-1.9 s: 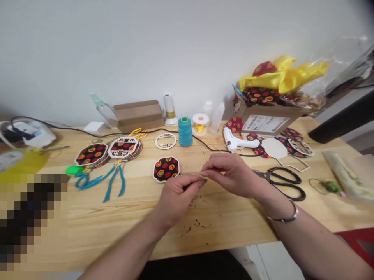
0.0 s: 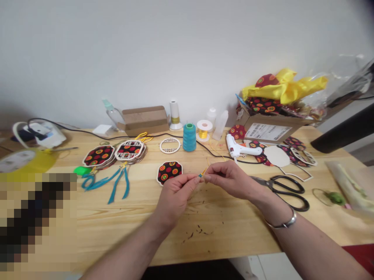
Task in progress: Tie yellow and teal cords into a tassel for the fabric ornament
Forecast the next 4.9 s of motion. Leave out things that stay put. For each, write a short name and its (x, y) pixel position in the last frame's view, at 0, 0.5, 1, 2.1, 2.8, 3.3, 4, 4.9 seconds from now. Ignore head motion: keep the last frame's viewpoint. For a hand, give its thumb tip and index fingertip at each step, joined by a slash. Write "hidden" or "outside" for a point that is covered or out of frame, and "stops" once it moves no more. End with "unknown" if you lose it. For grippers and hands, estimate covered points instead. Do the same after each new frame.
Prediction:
left hand: (200, 179)/(204, 181) (201, 180)/(207, 183) (200, 181)/(206, 184) (199, 178)/(201, 176) (197, 175)/(198, 175) (197, 175)/(197, 174) (196, 174)/(196, 174) (200, 179)/(202, 178)
right hand: (204, 177)/(206, 185) (205, 180)/(207, 188) (205, 180)/(209, 189) (201, 183)/(201, 191) (201, 185)/(201, 194) (201, 183)/(199, 191) (204, 188)/(208, 199) (201, 174)/(203, 176)

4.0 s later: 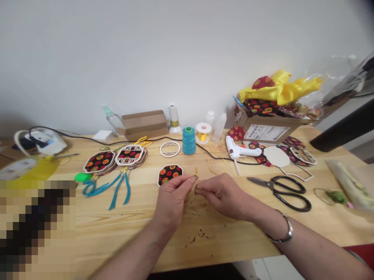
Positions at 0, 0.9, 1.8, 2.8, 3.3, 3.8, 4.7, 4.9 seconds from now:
left hand: (196, 178)/(197, 178) (201, 183)/(203, 181) (199, 169)/(199, 172) (195, 170)/(197, 172) (197, 170)/(200, 177) (199, 174)/(199, 177) stops
right hand: (205, 192)/(209, 202) (201, 177)/(204, 180) (210, 143)/(205, 151) (194, 167)/(196, 171) (198, 170)/(200, 175) stops

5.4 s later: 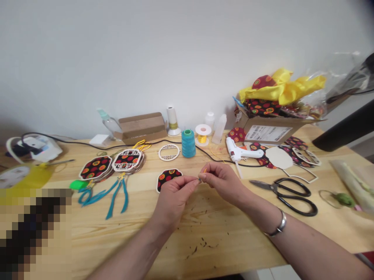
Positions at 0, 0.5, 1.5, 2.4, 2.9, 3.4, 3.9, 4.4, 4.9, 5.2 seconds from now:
teal tassel with yellow cord: (200, 180) (200, 179) (198, 179) (190, 174) (190, 173) (195, 179) (199, 179) (200, 178) (198, 178) (193, 174)
left hand: (199, 179)/(201, 182) (200, 179)/(202, 181) (198, 180)/(200, 180) (191, 174)/(192, 177) (189, 174)/(191, 177) (195, 181)/(200, 181) (198, 182)/(201, 183) (199, 181)/(201, 182) (198, 179)/(199, 180) (193, 175)/(194, 176)
right hand: (200, 174)/(204, 181) (199, 174)/(203, 180) (198, 176)/(200, 180) (201, 185)/(199, 194) (201, 190)/(196, 197) (198, 179)/(194, 171) (201, 175)/(202, 178) (201, 172)/(206, 178) (201, 170)/(204, 177) (198, 176)/(194, 179)

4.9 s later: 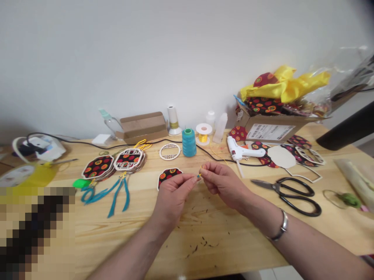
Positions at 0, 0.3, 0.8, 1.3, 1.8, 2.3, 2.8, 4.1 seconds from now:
teal tassel with yellow cord: (199, 177) (193, 173) (198, 182) (199, 176) (194, 174) (194, 174) (207, 186) (196, 175)
left hand: (198, 178)/(199, 179) (193, 174)/(194, 175) (201, 184)/(207, 184) (198, 178)/(199, 179) (193, 175)/(195, 176) (194, 176)/(196, 176) (206, 188)/(212, 189) (195, 176)/(197, 177)
right hand: (201, 169)/(204, 176) (199, 175)/(194, 179) (206, 183)/(206, 187) (203, 176)/(205, 184) (200, 184)/(200, 193) (203, 186)/(204, 195) (209, 180)/(206, 185) (197, 177)/(195, 175)

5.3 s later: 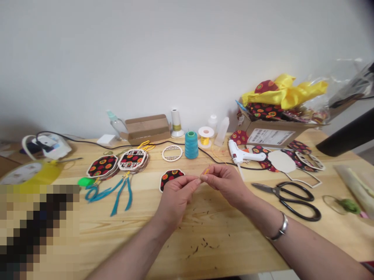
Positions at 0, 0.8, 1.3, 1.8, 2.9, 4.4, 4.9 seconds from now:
teal tassel with yellow cord: (201, 178) (202, 178) (198, 176) (194, 173) (196, 175) (200, 179) (201, 181)
right hand: (201, 176)/(204, 181) (202, 175)/(207, 182) (199, 180)/(198, 179) (202, 186)/(199, 193) (209, 180)/(203, 175) (200, 176)/(201, 179) (203, 175)/(203, 181)

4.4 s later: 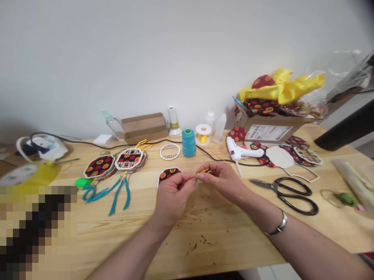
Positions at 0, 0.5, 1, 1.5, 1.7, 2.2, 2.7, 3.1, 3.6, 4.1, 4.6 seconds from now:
teal tassel with yellow cord: (197, 177) (198, 178) (191, 173) (211, 193) (208, 189) (195, 174) stops
left hand: (196, 179)/(198, 181) (198, 179)/(198, 184) (191, 174)/(192, 178) (207, 194)/(210, 198) (205, 190)/(206, 192) (194, 175)/(192, 175) (195, 175)/(195, 177) (193, 173)/(194, 177) (194, 175)/(193, 179) stops
right hand: (197, 174)/(198, 176) (200, 173)/(200, 179) (200, 183)/(205, 188) (207, 173)/(210, 178) (203, 174)/(205, 180) (203, 177)/(198, 183) (199, 177)/(191, 157) (194, 175)/(188, 169) (196, 173)/(194, 173) (195, 171)/(200, 177) (195, 171)/(201, 177)

